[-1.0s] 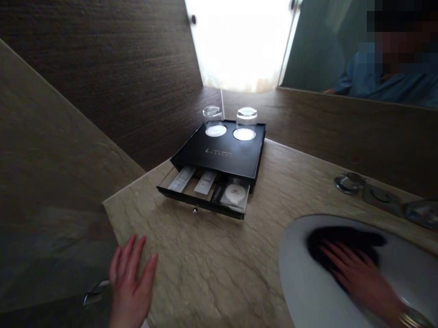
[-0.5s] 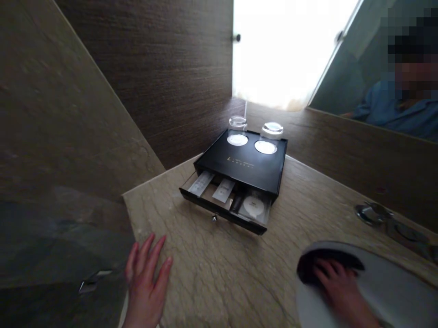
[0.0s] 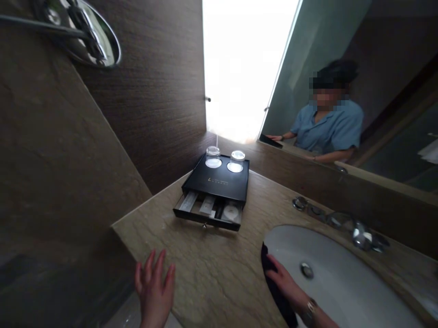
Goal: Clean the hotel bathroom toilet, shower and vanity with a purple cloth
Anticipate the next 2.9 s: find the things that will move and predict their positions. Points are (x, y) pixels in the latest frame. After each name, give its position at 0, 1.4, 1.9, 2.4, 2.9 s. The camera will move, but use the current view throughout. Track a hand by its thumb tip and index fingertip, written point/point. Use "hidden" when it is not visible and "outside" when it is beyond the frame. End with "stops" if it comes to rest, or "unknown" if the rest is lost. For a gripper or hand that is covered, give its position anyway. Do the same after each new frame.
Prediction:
purple cloth: hidden (257, 194) (243, 161) (265, 185) (268, 236)
clear drinking glass: (237, 160) (233, 159) (206, 174) (237, 160) (239, 159)
left hand: (169, 268)/(163, 255) (236, 164)/(232, 151) (212, 180)/(204, 164) (242, 165)/(238, 151) (242, 170)/(228, 153)

